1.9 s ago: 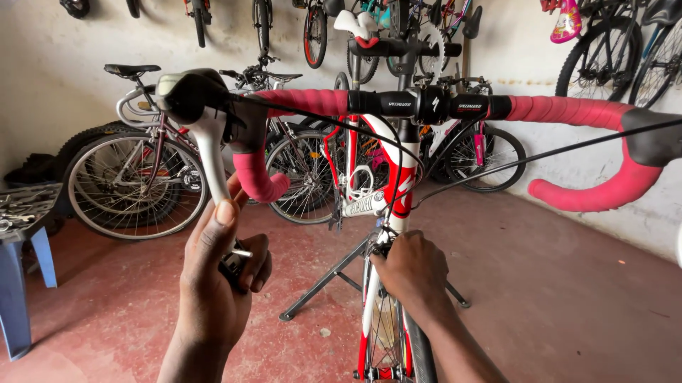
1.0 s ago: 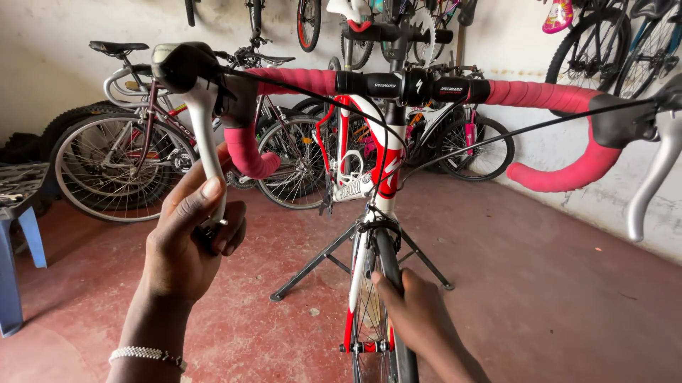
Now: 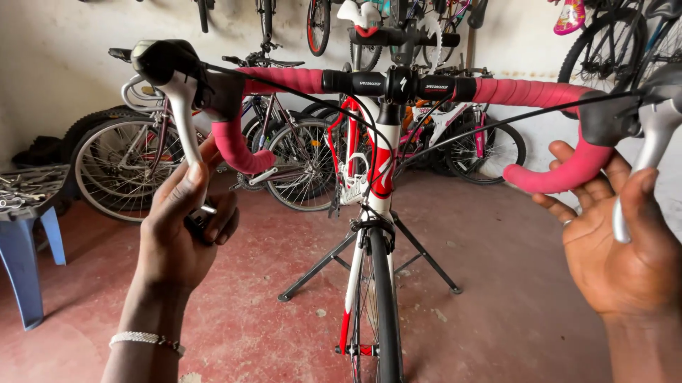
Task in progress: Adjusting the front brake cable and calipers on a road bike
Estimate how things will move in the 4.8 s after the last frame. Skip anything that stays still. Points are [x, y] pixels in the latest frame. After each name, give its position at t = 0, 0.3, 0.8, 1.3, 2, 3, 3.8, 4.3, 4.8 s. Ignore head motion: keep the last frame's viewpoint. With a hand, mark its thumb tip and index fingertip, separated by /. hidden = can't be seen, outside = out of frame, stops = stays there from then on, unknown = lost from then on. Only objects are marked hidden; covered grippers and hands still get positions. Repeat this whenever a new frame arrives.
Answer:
folding metal multi-tool: [200, 219] [208, 214] [194, 220] [179, 206] [195, 218] [192, 216] [251, 259] [278, 279] [364, 304]
left hand: [202, 172]/[230, 127] [219, 173]/[236, 139] [194, 162]/[228, 132] [167, 136]/[207, 117] [190, 152]/[227, 128] [203, 169]/[226, 151] [209, 171]/[220, 144] [220, 224]/[288, 234] [315, 236]/[382, 247]
right hand: [652, 178]/[582, 129] [647, 179]/[577, 135] [427, 259]/[399, 270] [416, 328]/[404, 339] [561, 194]/[547, 173] [557, 191]/[542, 175] [561, 188]/[539, 178] [547, 214]/[531, 218] [373, 283]/[358, 278]

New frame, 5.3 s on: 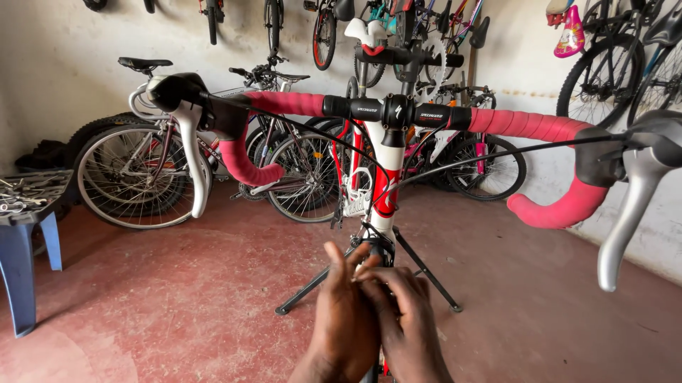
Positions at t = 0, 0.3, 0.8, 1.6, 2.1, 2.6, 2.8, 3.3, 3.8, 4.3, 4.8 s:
folding metal multi-tool: [408, 301] [426, 290] [442, 316] [415, 274] [349, 206] [337, 210] [342, 211] [340, 211] [341, 212] [340, 212] [338, 220]
red and white road bike with pink handlebars: [387, 185] [385, 186] [375, 180] [325, 176] [312, 169] [318, 178] [320, 181] [318, 178] [316, 179] [319, 181] [320, 183]
left hand: [323, 247]/[374, 244] [388, 307]/[349, 264] [346, 316]/[351, 315] [307, 253]/[297, 238] [316, 248]/[269, 210] unknown
right hand: [370, 285]/[357, 281] [436, 274]/[423, 277] [444, 295]/[434, 302] [404, 265]/[392, 262] [342, 220]/[337, 213] [333, 218]/[332, 219] [336, 220]/[335, 219] [334, 219]/[333, 221] [336, 218]/[333, 220] [336, 219]/[335, 223] [330, 218]/[332, 226]

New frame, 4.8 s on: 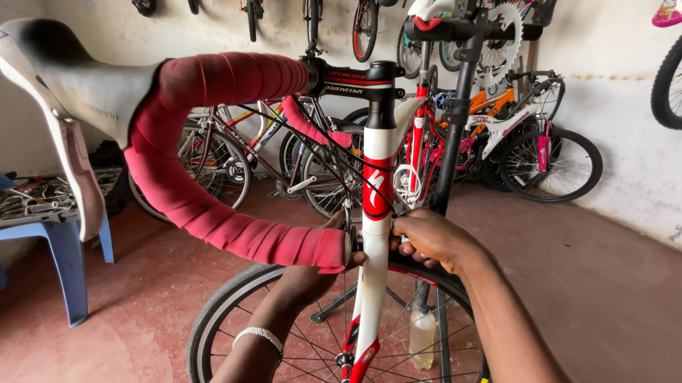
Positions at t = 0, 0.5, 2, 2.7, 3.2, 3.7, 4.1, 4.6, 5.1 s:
folding metal multi-tool: [401, 234] hidden [433, 302] [444, 323] [469, 365] [650, 334] outside outside outside
red and white road bike with pink handlebars: [377, 186] [375, 183] [404, 188] [403, 175] [447, 191] [487, 185] [475, 190] [464, 193] [464, 194]
left hand: [370, 255]/[353, 234] [373, 249]/[344, 212] [274, 314]/[284, 291] outside [261, 183]/[250, 210] [208, 266]/[264, 119] [143, 314]/[266, 132] [212, 223]/[263, 138] [241, 207]/[255, 146]
right hand: [390, 232]/[392, 241] [390, 218]/[392, 235] [414, 291]/[416, 288] [420, 319]/[417, 304] [441, 361]/[433, 348] outside outside outside outside

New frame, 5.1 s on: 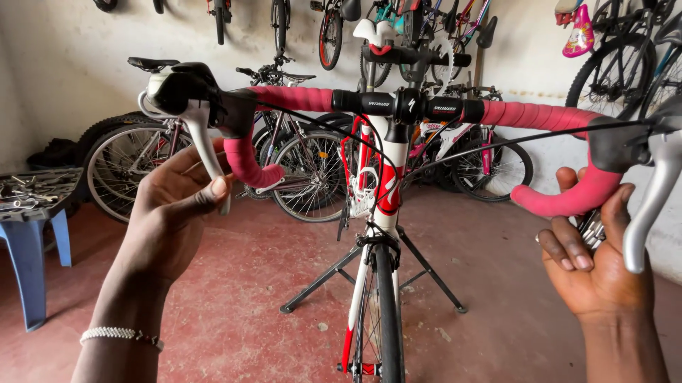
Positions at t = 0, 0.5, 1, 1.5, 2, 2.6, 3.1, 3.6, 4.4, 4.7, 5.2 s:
folding metal multi-tool: [589, 229] [578, 246] [432, 296] [413, 284] [411, 291] [410, 291] [407, 300] [407, 302] [412, 280] [396, 276] [388, 267]
left hand: [228, 187]/[235, 148] [214, 188]/[228, 142] [323, 241]/[325, 251] [407, 292]/[400, 274] [409, 303]/[417, 287] [408, 310]/[413, 289] [403, 314]/[406, 291] [396, 319]/[399, 286] [414, 294]/[407, 272] [397, 281]/[390, 273] [386, 279]/[385, 261]
right hand: [629, 186]/[590, 181] [588, 207]/[600, 212] [415, 280]/[405, 277] [400, 256]/[397, 258] [409, 254]/[406, 268] [414, 254]/[417, 276] [407, 262]/[414, 284] [405, 264]/[408, 283] [407, 247]/[409, 260] [411, 244]/[402, 251] [396, 265]/[390, 252]

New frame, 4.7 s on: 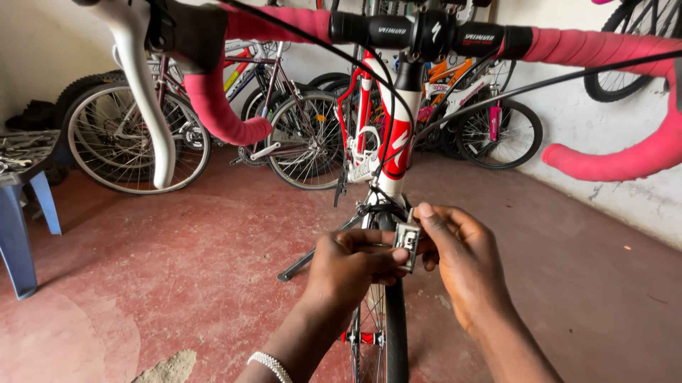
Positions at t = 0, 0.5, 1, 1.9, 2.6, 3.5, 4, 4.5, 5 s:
folding metal multi-tool: [406, 246] [397, 236] [395, 235] [393, 233] [389, 235] [384, 228] [393, 230] stops
left hand: [406, 252]/[399, 242] [394, 249]/[393, 229] [398, 249]/[387, 230] [392, 249]/[384, 233] [381, 220]/[389, 227] [375, 217]/[380, 222] [392, 229]/[387, 224] [385, 224]/[377, 220] [390, 232]/[385, 207]
right hand: [425, 209]/[414, 218] [406, 233]/[400, 219] [403, 249]/[395, 234] [404, 249]/[395, 236] [408, 254]/[400, 259] [391, 243]/[379, 238] [401, 237]/[392, 233] [400, 256]/[388, 233] [410, 271]/[391, 254]

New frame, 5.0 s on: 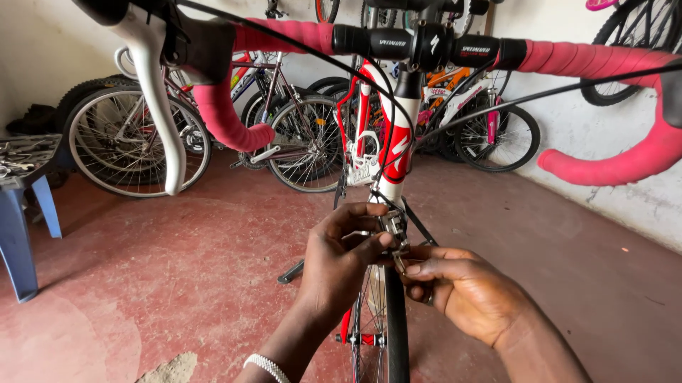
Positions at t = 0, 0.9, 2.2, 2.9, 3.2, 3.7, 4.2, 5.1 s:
folding metal multi-tool: [394, 233] [405, 227] [390, 231] [395, 231] [391, 233] [386, 235] [387, 234] [451, 180]
left hand: [390, 237]/[385, 212] [409, 257]/[400, 210] [387, 245]/[382, 219] [387, 237]/[389, 226] [387, 235]/[379, 214] [385, 236]/[381, 222] [381, 240]/[376, 220] [371, 223]/[361, 225]
right hand: [409, 275]/[392, 258] [410, 247]/[412, 247] [389, 249]/[388, 250] [390, 249]/[393, 261] [393, 254]/[390, 260] [391, 251]/[384, 258] [405, 242]/[397, 249] [425, 189]/[446, 190]

